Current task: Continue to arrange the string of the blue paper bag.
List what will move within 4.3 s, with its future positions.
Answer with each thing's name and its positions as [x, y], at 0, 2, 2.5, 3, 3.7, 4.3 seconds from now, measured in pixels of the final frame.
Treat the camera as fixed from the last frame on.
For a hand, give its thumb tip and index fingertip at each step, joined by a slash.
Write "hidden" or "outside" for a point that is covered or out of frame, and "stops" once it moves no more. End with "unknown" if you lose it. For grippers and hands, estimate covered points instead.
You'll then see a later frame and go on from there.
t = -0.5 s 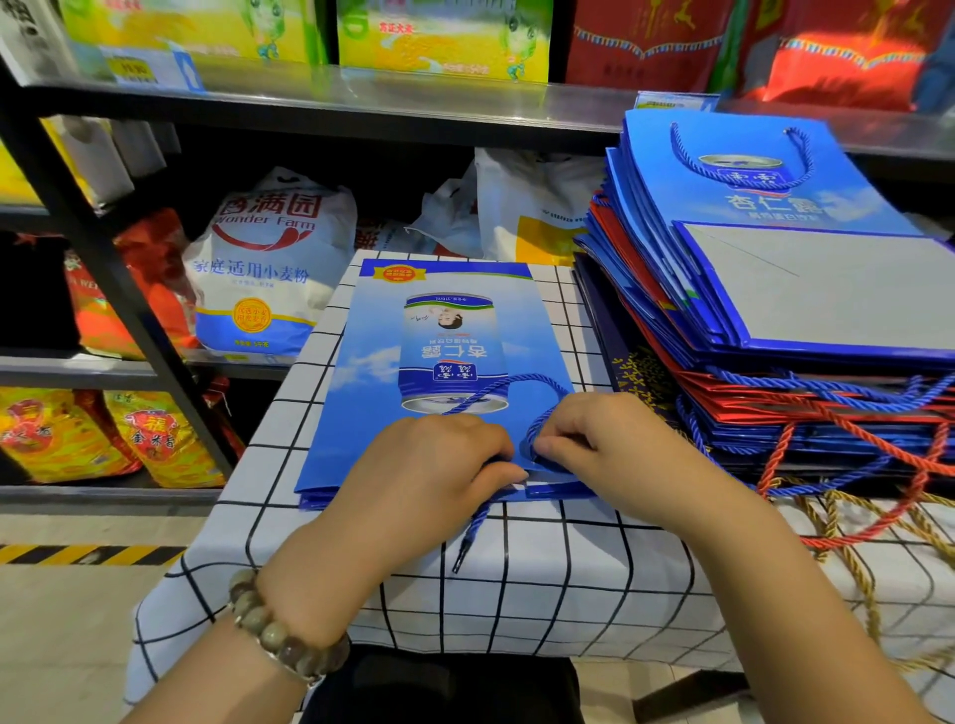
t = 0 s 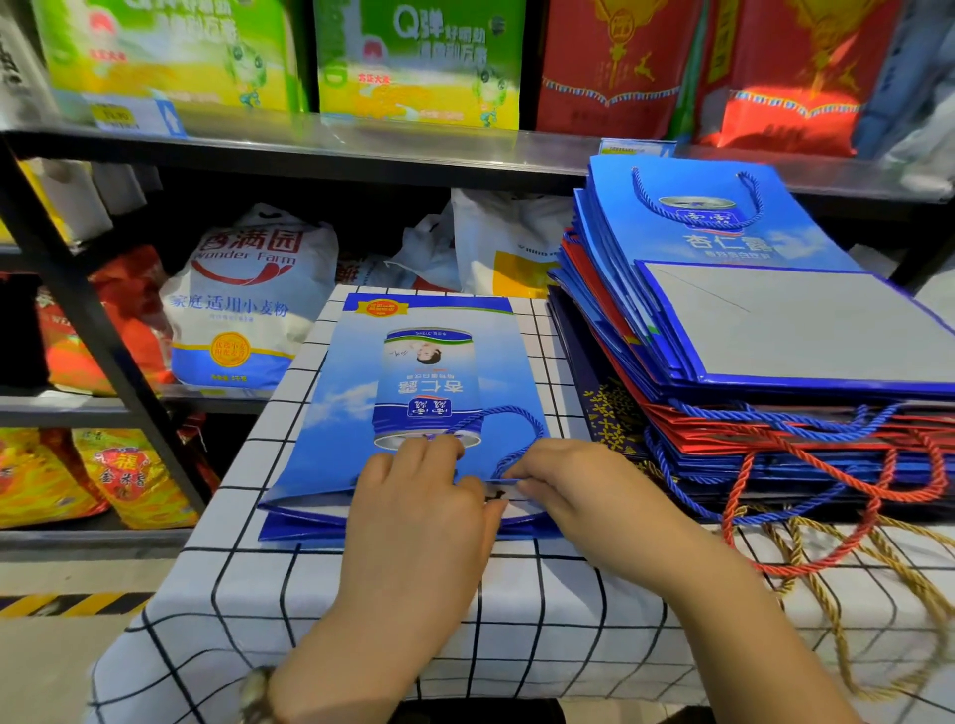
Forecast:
blue paper gift bag with rope handles: [421, 406] [431, 403] [417, 376] [538, 1] [792, 217] [744, 286]
left hand: [490, 525]/[461, 533] [448, 498]/[479, 495] unknown

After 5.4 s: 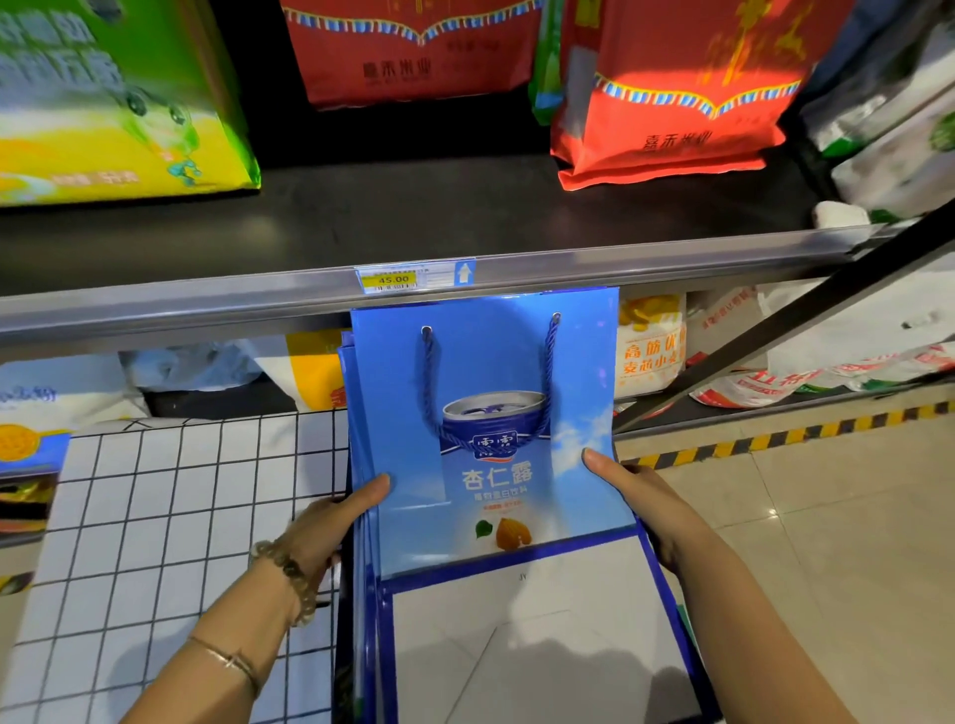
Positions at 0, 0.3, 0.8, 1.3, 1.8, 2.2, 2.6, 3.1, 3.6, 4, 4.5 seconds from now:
blue paper gift bag with rope handles: [507, 534] [512, 532] [526, 537] [580, 545] [567, 560] [487, 603] outside outside outside hidden hidden
stack of blue, red and black paper bags: [500, 560] [505, 559] [517, 564] [564, 572] [556, 588] [483, 634] outside outside outside hidden hidden
left hand: [391, 476]/[397, 492] [394, 474]/[398, 488] [404, 465]/[396, 473] [469, 460]/[429, 464] [475, 497]/[443, 451] [348, 565]/[353, 502] outside/[1, 643] outside unknown
right hand: [577, 454]/[580, 472] [580, 450]/[594, 466] [593, 459]/[601, 475] [642, 482]/[622, 503] [638, 482]/[634, 500] [573, 501]/[576, 508] [305, 553]/[341, 546] outside outside unknown

